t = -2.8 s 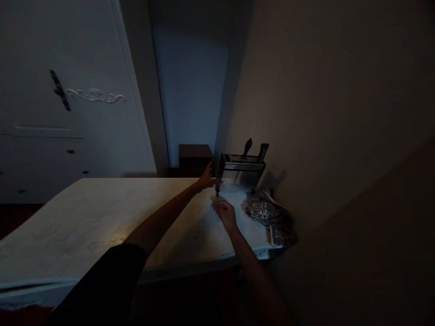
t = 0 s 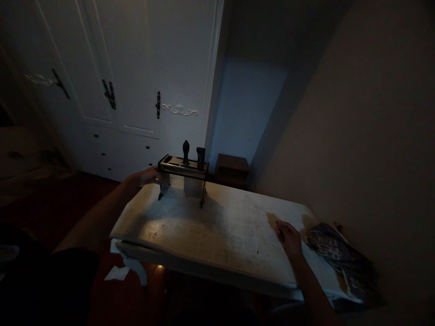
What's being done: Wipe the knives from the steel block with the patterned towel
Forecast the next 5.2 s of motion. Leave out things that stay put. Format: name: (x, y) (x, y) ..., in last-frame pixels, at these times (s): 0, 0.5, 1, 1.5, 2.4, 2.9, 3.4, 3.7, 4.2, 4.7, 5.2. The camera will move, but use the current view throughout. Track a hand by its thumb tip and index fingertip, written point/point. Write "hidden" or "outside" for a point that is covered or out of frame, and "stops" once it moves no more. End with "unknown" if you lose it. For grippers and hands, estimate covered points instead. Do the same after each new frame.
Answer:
patterned towel: (338, 255) (338, 255) (338, 255) (338, 255) (316, 240) (244, 218) (217, 209) stops
right hand: (279, 223)/(277, 222) (279, 224)/(278, 222) (277, 223)/(275, 223) (273, 227)/(270, 228) (309, 233)/(318, 235) (237, 211)/(245, 208) (209, 201)/(219, 199) (234, 201)/(232, 201) (262, 218)/(264, 227) (248, 228)/(249, 236) (244, 235)/(247, 241)

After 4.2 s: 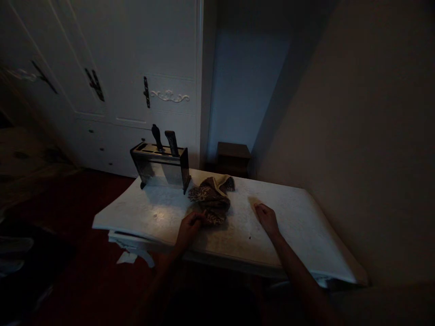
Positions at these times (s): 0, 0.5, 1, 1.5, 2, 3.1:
patterned towel: (211, 198) (211, 198) (211, 198) (211, 198) (211, 198) (214, 206)
right hand: (255, 204)/(257, 213) (241, 214)/(243, 222) (237, 221)/(241, 227) (238, 218)/(242, 226) (242, 185)/(244, 180) (218, 203)/(219, 190)

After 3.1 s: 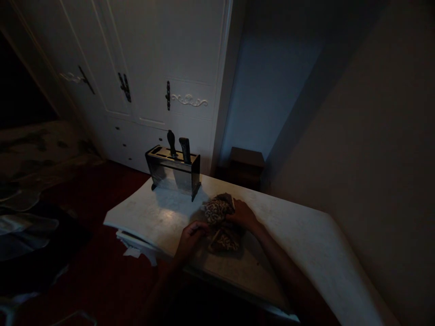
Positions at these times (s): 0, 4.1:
patterned towel: (222, 220) (243, 227)
black-handled cleaver: (186, 170) (178, 146)
left hand: (205, 231)/(207, 229) (185, 123)/(181, 119)
right hand: (225, 217)/(228, 202) (252, 221)/(257, 210)

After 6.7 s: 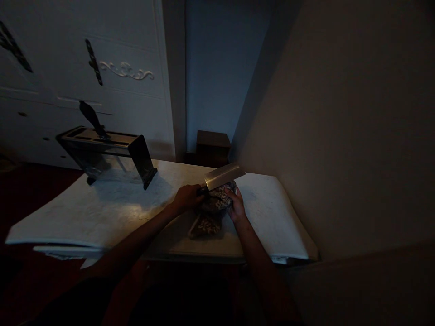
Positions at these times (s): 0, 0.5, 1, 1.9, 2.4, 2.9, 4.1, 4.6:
patterned towel: (214, 208) (220, 202) (209, 198) (207, 202) (211, 200) (224, 197) stops
black-handled cleaver: (220, 178) (211, 176) (214, 175) (210, 177) (210, 180) (209, 181) (208, 171) (207, 171)
left hand: (203, 196)/(200, 194) (196, 193)/(191, 192) (194, 192)/(196, 190) (195, 192)/(196, 191) (195, 194)/(199, 190) (190, 193)/(192, 191) (188, 187)/(189, 182) (188, 187)/(190, 184)
right hand: (226, 190)/(229, 183) (234, 188)/(245, 182) (206, 188)/(205, 173) (210, 192)/(204, 178) (215, 188)/(215, 170) (231, 181)/(232, 169) (238, 178)/(236, 173) (240, 177)/(241, 173)

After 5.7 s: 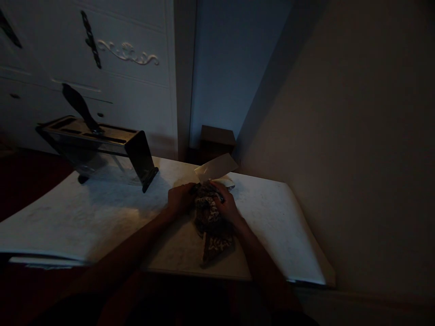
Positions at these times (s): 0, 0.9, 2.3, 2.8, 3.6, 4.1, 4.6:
patterned towel: (213, 217) (208, 223) stops
black-handled cleaver: (212, 170) (214, 171) (225, 179) (220, 169) (221, 169) stops
left hand: (196, 192)/(195, 187) (194, 191)/(194, 185) (199, 193)/(203, 189) (203, 192)/(202, 186) (201, 181)/(207, 194) (204, 185)/(205, 196) (202, 184)/(203, 197)
right hand: (215, 198)/(210, 182) (210, 199)/(204, 186) (211, 193)/(213, 193) (210, 192)/(212, 193) (213, 193)/(211, 189) (210, 195)/(206, 189) (210, 194)/(206, 190)

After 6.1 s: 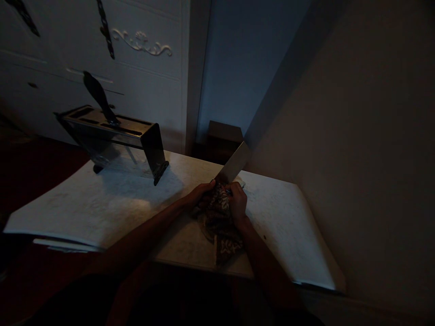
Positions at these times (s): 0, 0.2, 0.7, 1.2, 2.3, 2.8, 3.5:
patterned towel: (220, 217) (221, 218) (224, 216) (226, 213) (231, 207) (236, 203) (240, 200)
black-handled cleaver: (231, 167) (226, 164) (212, 156) (219, 163) (221, 184) (224, 177) (223, 185)
left hand: (217, 181)/(212, 194) (212, 177)/(210, 190) (200, 169)/(199, 181) (209, 179)/(201, 186) (218, 203)/(215, 203) (216, 197)/(212, 199) (216, 200)/(208, 202)
right hand: (224, 188)/(224, 192) (228, 188)/(227, 190) (234, 182)/(235, 184) (239, 189)/(237, 184) (239, 186)/(240, 174) (251, 184)/(253, 177) (251, 183)/(257, 174)

